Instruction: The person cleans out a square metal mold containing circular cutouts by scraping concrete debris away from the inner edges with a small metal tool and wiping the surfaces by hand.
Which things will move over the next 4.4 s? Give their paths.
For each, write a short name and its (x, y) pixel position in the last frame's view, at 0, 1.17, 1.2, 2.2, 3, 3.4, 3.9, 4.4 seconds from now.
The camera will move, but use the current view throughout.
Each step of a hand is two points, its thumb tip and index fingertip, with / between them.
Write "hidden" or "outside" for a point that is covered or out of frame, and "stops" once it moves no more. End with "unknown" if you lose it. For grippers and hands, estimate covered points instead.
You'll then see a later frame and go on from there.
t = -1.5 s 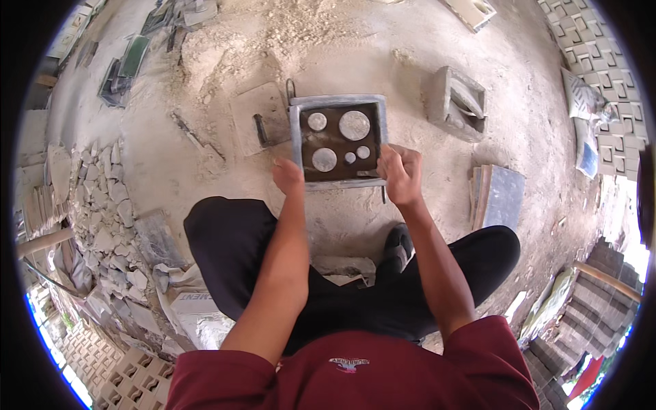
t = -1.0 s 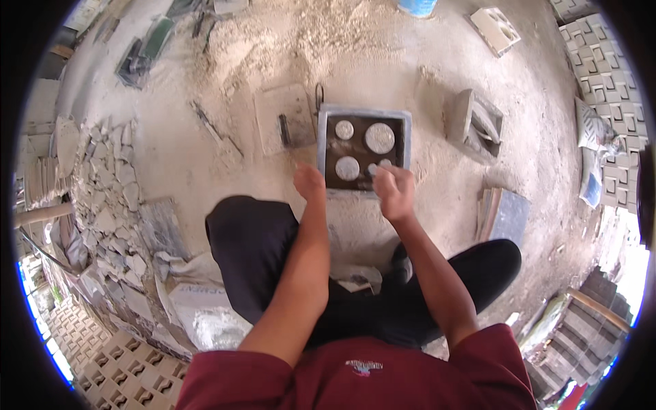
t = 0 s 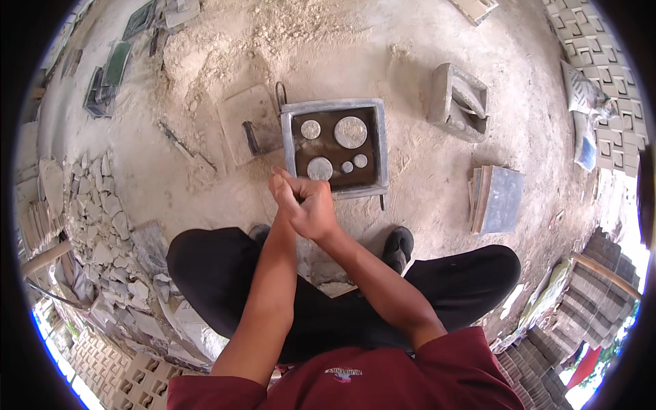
small metal scraper: hidden (361, 171) (362, 171) (366, 179) (372, 179) (373, 184) (366, 183) (363, 186)
left hand: (282, 169)/(293, 179) (271, 159)/(275, 173) (271, 160)/(277, 173) (272, 156)/(282, 169) (273, 157)/(285, 170) (274, 155)/(282, 169) (271, 157)/(279, 170) (274, 155)/(284, 167)
right hand: (287, 183)/(297, 203) (367, 150)/(372, 168) (371, 150)/(375, 168) (375, 153)/(378, 172) (383, 152)/(385, 170) (394, 135)/(394, 169) (398, 155)/(389, 173) (388, 163)/(383, 181)

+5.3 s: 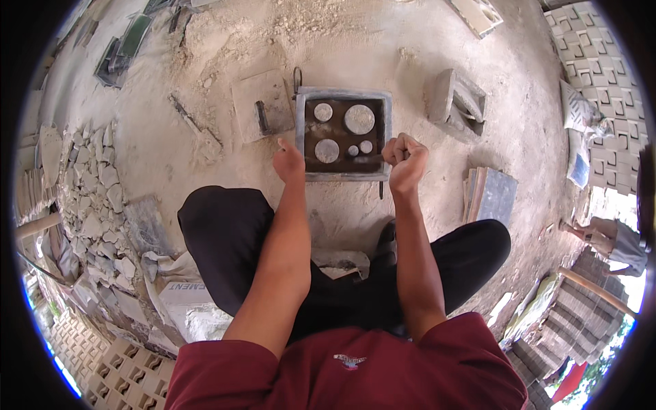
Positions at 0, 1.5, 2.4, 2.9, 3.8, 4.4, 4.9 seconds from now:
small metal scraper: (377, 159) (371, 164) (361, 162) (363, 167) (358, 165) (337, 168) (316, 174)
right hand: (405, 142)/(398, 161) (403, 139)/(394, 159) (388, 142)/(384, 161) (388, 151)/(385, 168) (380, 150)/(378, 166) (362, 164)/(356, 183) (329, 157)/(330, 176)

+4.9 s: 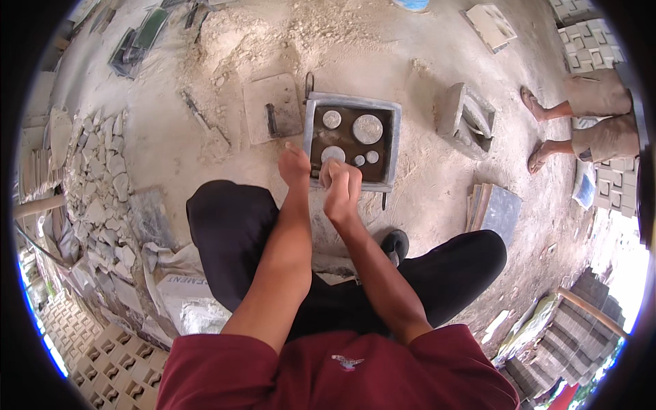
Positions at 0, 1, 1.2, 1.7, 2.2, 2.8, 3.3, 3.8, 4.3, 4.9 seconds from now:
small metal scraper: (320, 182) (358, 176) (374, 180) (382, 177) (374, 171) (357, 179) (374, 178) (383, 176) (382, 176) (381, 182)
right hand: (333, 166)/(333, 185) (372, 155)/(372, 172) (391, 161)/(388, 180) (402, 164)/(398, 181) (395, 156)/(390, 172) (379, 164)/(375, 180) (401, 168)/(398, 186) (408, 168)/(404, 185) (403, 170)/(399, 189) (407, 176)/(402, 194)

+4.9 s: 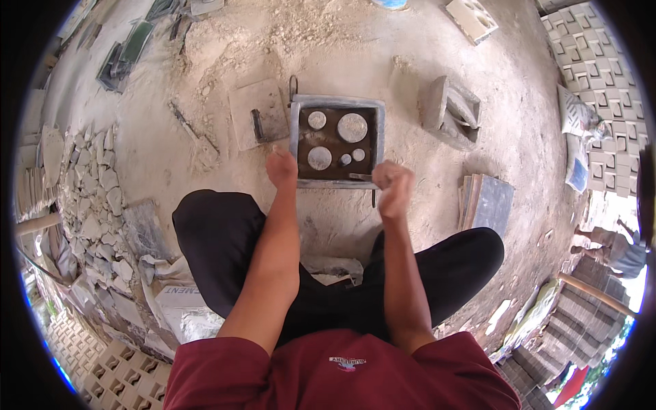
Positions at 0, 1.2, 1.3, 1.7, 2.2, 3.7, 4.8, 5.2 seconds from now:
small metal scraper: (366, 177) (362, 179) (364, 181) (365, 176) (346, 182) hidden (337, 183) (334, 177)
right hand: (391, 169)/(387, 187) (379, 174)/(378, 190) (387, 175)/(384, 192) (391, 172)/(390, 189) (372, 160)/(366, 180) (304, 167)/(305, 182) (346, 205)/(351, 213) (328, 209)/(340, 212)

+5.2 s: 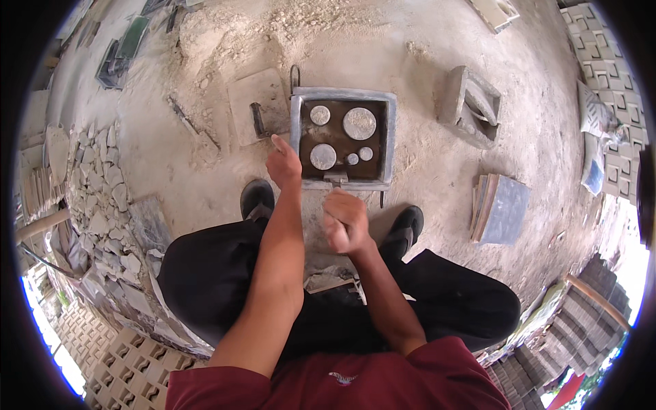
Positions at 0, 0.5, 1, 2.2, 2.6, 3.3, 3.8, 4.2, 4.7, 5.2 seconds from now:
small metal scraper: (336, 183) (350, 182) (342, 182) (355, 177) (373, 179) (369, 178) (367, 182) (361, 179) (342, 176) (313, 178)
right hand: (329, 220)/(342, 222) (334, 218)/(344, 219) (326, 213)/(335, 217) (378, 174)/(380, 192) (403, 176)/(396, 193) (397, 184)/(390, 199) (396, 185)/(389, 199) (412, 185)/(388, 197) (376, 189)/(365, 201) (328, 209)/(323, 213)

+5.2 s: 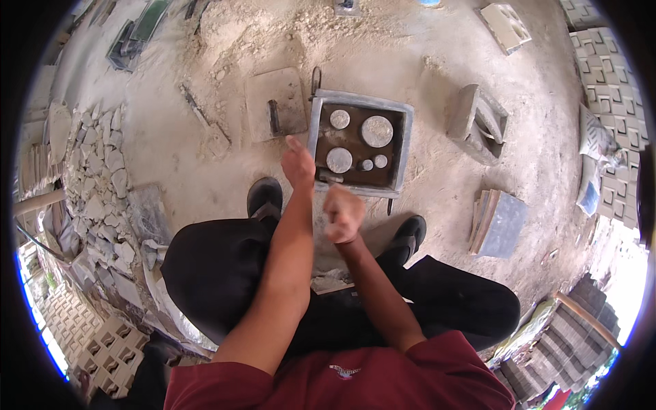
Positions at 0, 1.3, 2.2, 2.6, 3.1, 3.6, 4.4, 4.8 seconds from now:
small metal scraper: (331, 180) (377, 188) (425, 174) (400, 175) (409, 150) (414, 137) (405, 118) (406, 142)
right hand: (346, 212)/(337, 215) (408, 182)/(401, 201) (479, 178)/(448, 168) (443, 152)/(421, 164) (443, 132)/(430, 149) (446, 116)/(428, 129) (435, 89)/(425, 107) (434, 112)/(420, 129)

